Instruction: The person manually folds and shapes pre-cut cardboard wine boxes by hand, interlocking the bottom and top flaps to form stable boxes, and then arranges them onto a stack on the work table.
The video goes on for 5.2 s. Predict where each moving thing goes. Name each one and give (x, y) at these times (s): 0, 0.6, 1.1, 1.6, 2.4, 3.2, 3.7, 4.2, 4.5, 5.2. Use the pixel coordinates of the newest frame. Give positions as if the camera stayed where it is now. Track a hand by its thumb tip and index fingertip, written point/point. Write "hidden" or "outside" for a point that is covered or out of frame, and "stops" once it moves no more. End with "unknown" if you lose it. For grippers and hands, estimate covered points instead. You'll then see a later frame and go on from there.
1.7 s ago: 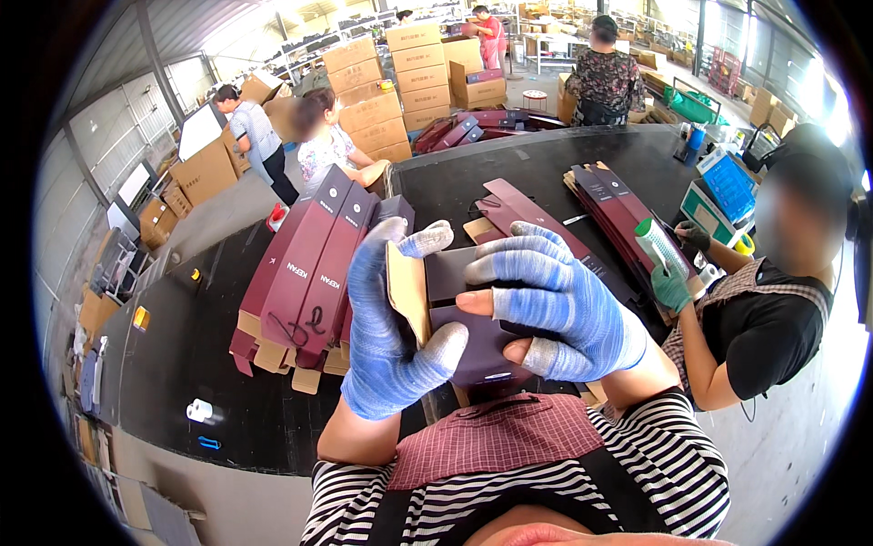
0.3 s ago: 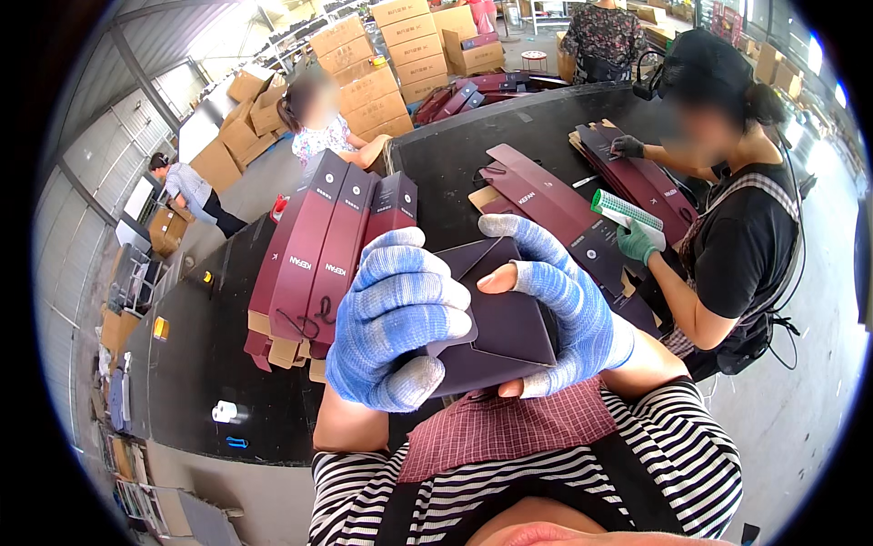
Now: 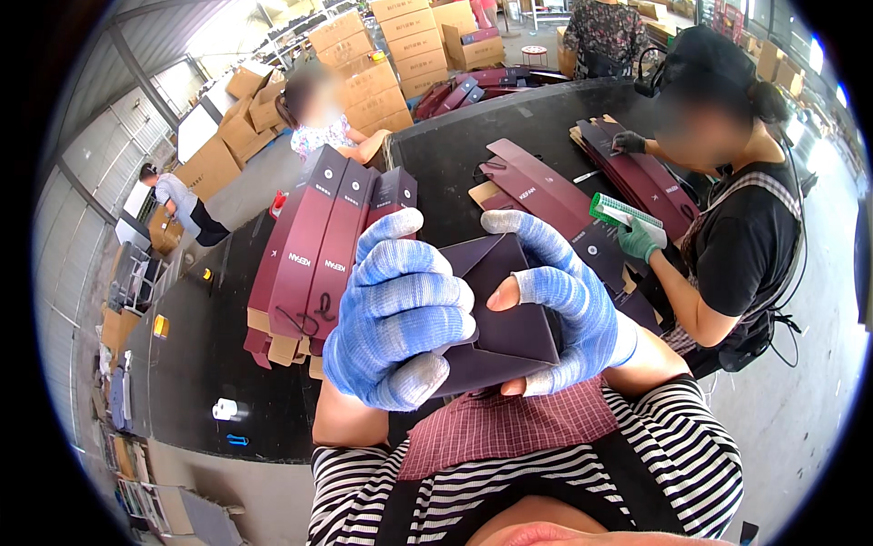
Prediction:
maroon and navy cardboard wine box: (480, 314) (477, 306) (506, 259) (485, 216) (364, 236) (293, 291) stops
maroon and navy cardboard wine box: (557, 222) (557, 222) (557, 222) (557, 222) (557, 222) (577, 278) (569, 267) (444, 197) (444, 232) (472, 248)
left hand: (450, 357)/(464, 325) (430, 364)/(466, 314) (512, 337)/(437, 216) (480, 303)/(430, 231) (403, 306)/(402, 290) (522, 361)/(525, 333) (523, 288)/(516, 251) (410, 217)/(402, 188) (450, 283)/(389, 207) (430, 306)/(425, 221)
right hand: (509, 396)/(497, 299) (504, 383)/(498, 287) (520, 340)/(516, 243) (594, 177)/(583, 155) (604, 335)/(629, 308) (608, 326)/(621, 320) (614, 271)/(608, 262) (549, 195)/(551, 140) (523, 268)/(480, 161) (540, 240)/(476, 206)

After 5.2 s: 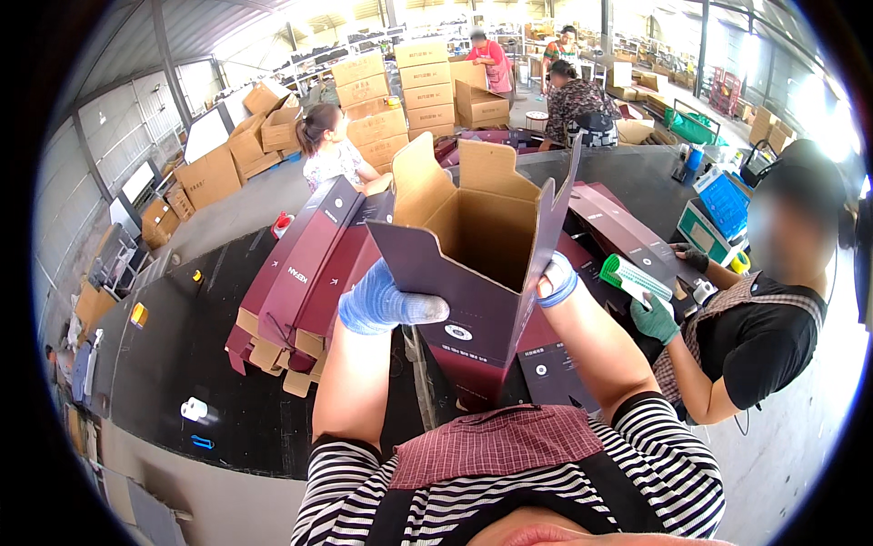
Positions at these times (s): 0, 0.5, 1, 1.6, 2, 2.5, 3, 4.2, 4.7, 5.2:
maroon and navy cardboard wine box: (475, 280) (469, 289) (471, 289) (471, 293) (472, 294) (471, 295) (471, 290) (487, 276) (493, 271) (495, 265)
left hand: (448, 307)/(449, 240) (476, 338)/(407, 229) (485, 338)/(415, 229) (457, 341)/(410, 216) (442, 265)/(423, 214) (430, 280)/(415, 217) (448, 325)/(428, 232) (457, 314)/(465, 270) (453, 326)/(463, 295) (458, 324)/(470, 295)
right hand: (538, 273)/(486, 240) (542, 310)/(533, 219) (517, 311)/(492, 273) (524, 313)/(499, 276) (525, 315)/(498, 277) (525, 316)/(499, 278) (516, 324)/(499, 291) (497, 364)/(488, 247) (498, 364)/(491, 284) (496, 363)/(490, 285)

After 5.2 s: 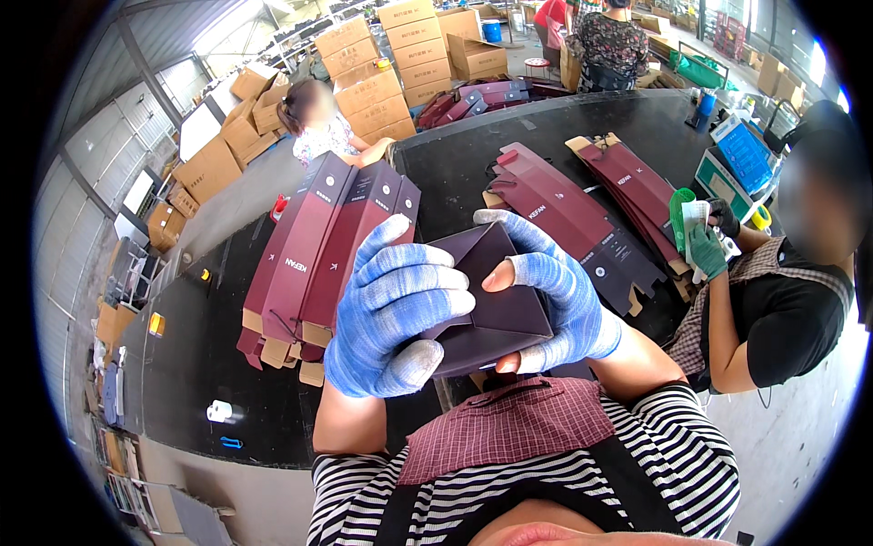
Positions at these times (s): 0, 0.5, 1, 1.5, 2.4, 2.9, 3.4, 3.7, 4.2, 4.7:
maroon and navy cardboard wine box: (480, 300) (482, 295) (480, 287) (520, 260) (342, 236) (327, 249) stops
maroon and navy cardboard wine box: (558, 356) (558, 356) (558, 356) (558, 356) (558, 356) (558, 356) (564, 276) (564, 198) (443, 250) (430, 264)
left hand: (449, 345)/(464, 301) (446, 372)/(454, 292) (467, 371)/(448, 256) (530, 334)/(457, 233) (363, 271)/(360, 241) (393, 306)/(390, 280) (515, 306)/(527, 265) (537, 232)/(536, 212) (506, 296)/(450, 204) (454, 251)/(405, 174)
right hand: (501, 374)/(489, 285) (507, 367)/(496, 262) (518, 364)/(526, 192) (555, 313)/(548, 244) (611, 327)/(615, 318) (606, 357)/(620, 350) (620, 304)/(614, 308) (666, 236)/(646, 223) (516, 301)/(499, 179) (480, 317)/(456, 225)

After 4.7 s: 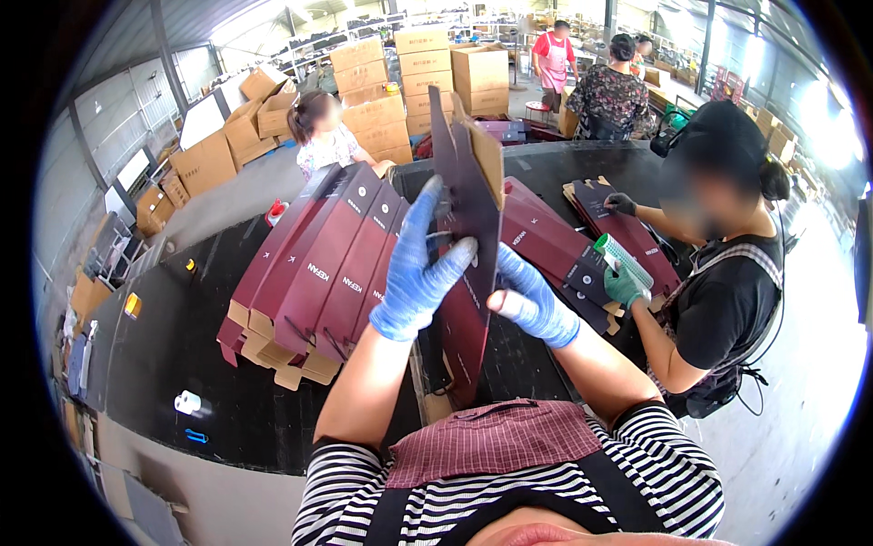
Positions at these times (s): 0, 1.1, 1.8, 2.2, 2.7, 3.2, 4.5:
maroon and navy cardboard wine box: (471, 239) (456, 253) (460, 286) (452, 284) (454, 295) (458, 294) (463, 298)
left hand: (476, 244)/(438, 180) (404, 181)/(403, 141) (440, 246)/(431, 171) (429, 261)/(418, 189) (432, 313)/(429, 215) (452, 308)/(422, 209) (473, 322)/(432, 206)
right hand: (494, 299)/(474, 228) (536, 247)/(536, 169) (514, 252)/(521, 172) (498, 273)/(478, 209) (488, 330)/(471, 253) (491, 312)/(471, 255) (495, 325)/(477, 269)

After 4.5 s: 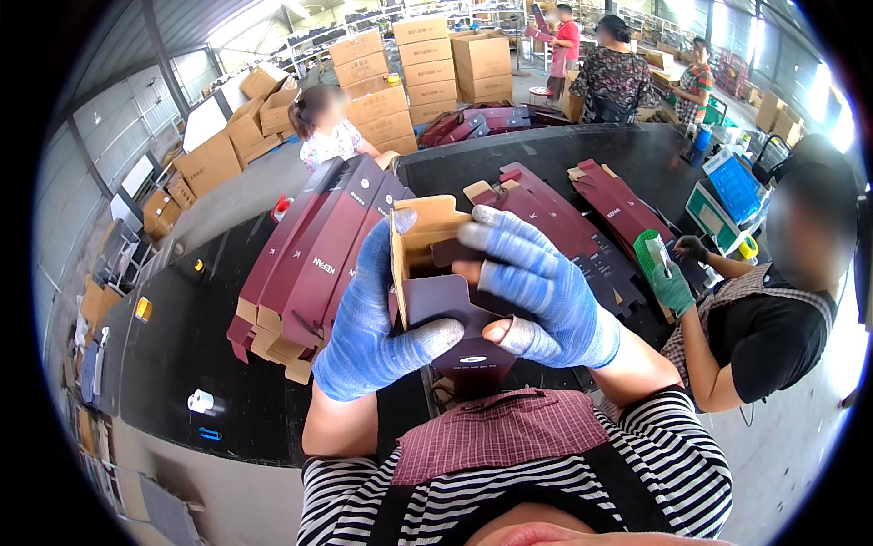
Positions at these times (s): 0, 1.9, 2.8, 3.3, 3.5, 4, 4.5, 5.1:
left hand: (457, 336)/(410, 209) (430, 325)/(448, 262) (428, 343)/(444, 295) (431, 350)/(445, 305) (428, 353)/(442, 308) (429, 352)/(440, 313) (424, 342)/(442, 282) (435, 360)/(435, 291)
right hand: (482, 337)/(462, 276) (473, 372)/(476, 238) (474, 376)/(469, 282) (472, 378)/(473, 288) (473, 380)/(473, 289) (473, 381)/(469, 276) (476, 374)/(474, 279) (484, 369)/(487, 270)

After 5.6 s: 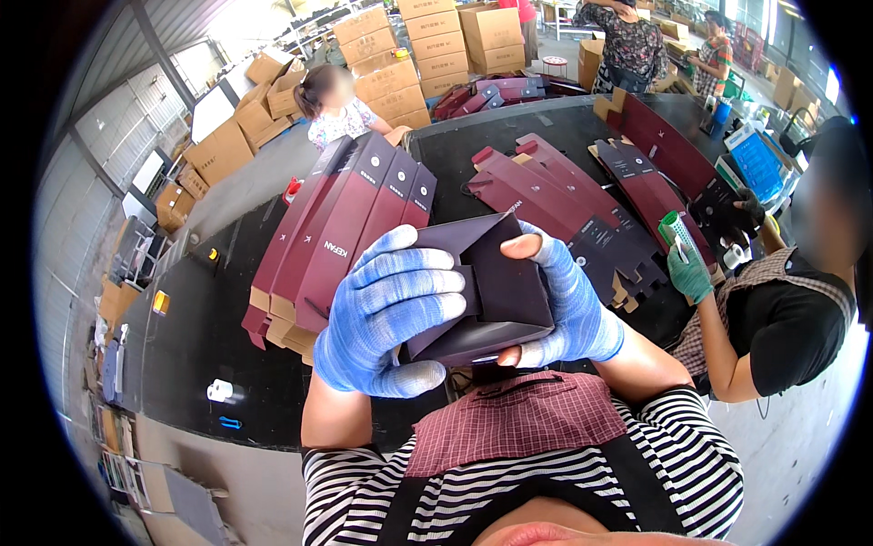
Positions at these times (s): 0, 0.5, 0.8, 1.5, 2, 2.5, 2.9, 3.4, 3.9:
maroon and navy cardboard wine box: (477, 291) (447, 286) (507, 283) (488, 297) (500, 291) (586, 236) (467, 231) (429, 253) (432, 245)
left hand: (448, 386)/(454, 294) (420, 347)/(382, 225) (499, 337)/(460, 219) (505, 370)/(410, 241) (505, 365)/(467, 271) (525, 365)/(491, 287) (456, 283)/(417, 244) (438, 274)/(408, 254) (435, 294)/(421, 256)
right hand: (506, 370)/(502, 248) (464, 363)/(481, 202) (489, 357)/(520, 188) (500, 376)/(538, 224) (514, 379)/(540, 225) (652, 249)/(627, 206) (580, 253)/(580, 232) (599, 308)/(606, 300) (622, 282)/(636, 277)

